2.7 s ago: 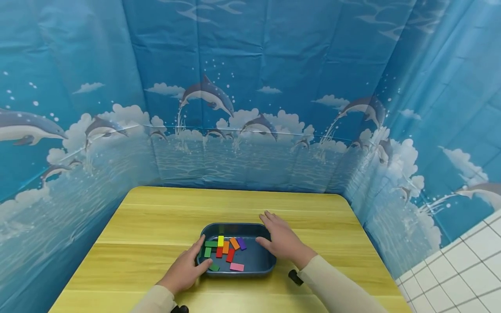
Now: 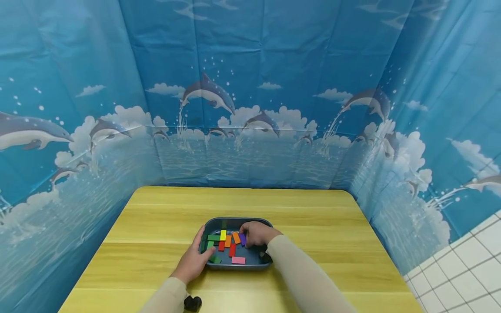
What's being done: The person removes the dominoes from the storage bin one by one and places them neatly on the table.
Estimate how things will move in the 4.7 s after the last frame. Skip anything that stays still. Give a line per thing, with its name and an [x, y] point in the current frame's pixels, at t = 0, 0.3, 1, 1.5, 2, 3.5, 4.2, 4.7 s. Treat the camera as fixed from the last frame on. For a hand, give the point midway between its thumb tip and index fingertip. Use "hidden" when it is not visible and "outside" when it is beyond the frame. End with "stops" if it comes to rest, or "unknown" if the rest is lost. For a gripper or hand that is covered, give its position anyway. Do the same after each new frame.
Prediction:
purple domino: [243, 239] [243, 239] [245, 221] [282, 213] [286, 229] [283, 232] stops
right hand: [250, 241] [249, 241] [253, 223] [289, 215] [294, 232] stops

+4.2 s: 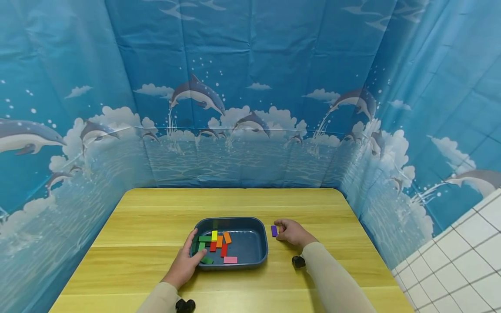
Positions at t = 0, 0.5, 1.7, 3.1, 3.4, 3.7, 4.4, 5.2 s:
right hand: [283, 230] [284, 228] [234, 227] [236, 238] stops

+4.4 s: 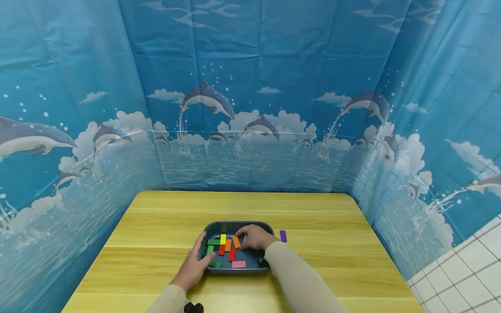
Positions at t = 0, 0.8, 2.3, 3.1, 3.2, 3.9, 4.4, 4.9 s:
orange domino: [236, 242] [237, 242] [292, 229] [291, 235] stops
right hand: [244, 243] [245, 243] [303, 229] [300, 236] stops

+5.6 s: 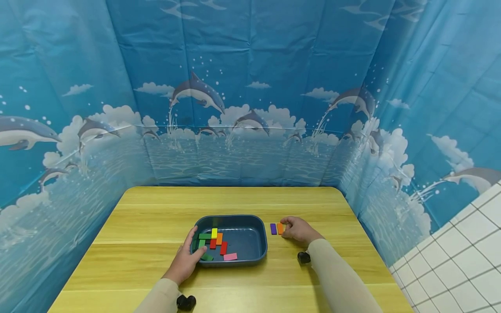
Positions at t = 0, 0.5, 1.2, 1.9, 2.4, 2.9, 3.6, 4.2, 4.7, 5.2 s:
right hand: [289, 229] [289, 215] [250, 209] [223, 222] [221, 227] [222, 233] stops

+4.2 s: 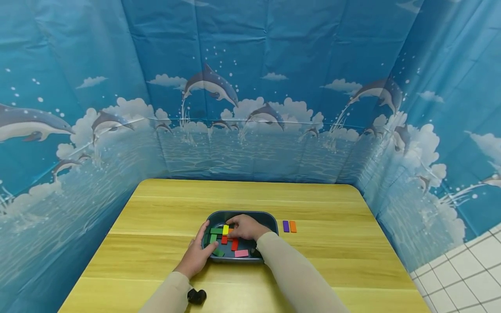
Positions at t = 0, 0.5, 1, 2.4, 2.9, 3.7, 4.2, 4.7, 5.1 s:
yellow domino: [225, 230] [226, 230] [226, 231] [256, 212] [295, 214] [301, 225] stops
right hand: [234, 230] [233, 231] [234, 233] [265, 212] [303, 215] [311, 227] stops

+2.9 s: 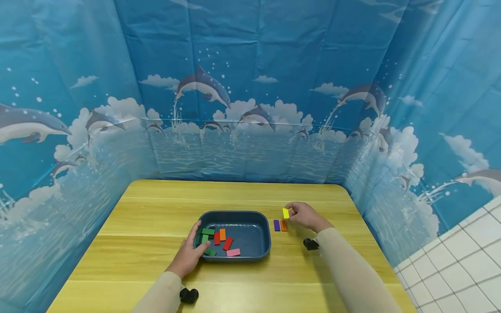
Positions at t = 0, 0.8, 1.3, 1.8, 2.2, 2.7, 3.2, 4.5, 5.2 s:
yellow domino: [286, 213] [291, 224] stops
right hand: [293, 214] [301, 225] [300, 227] [299, 226] [299, 227] [299, 227] [299, 226] [236, 225] [234, 231]

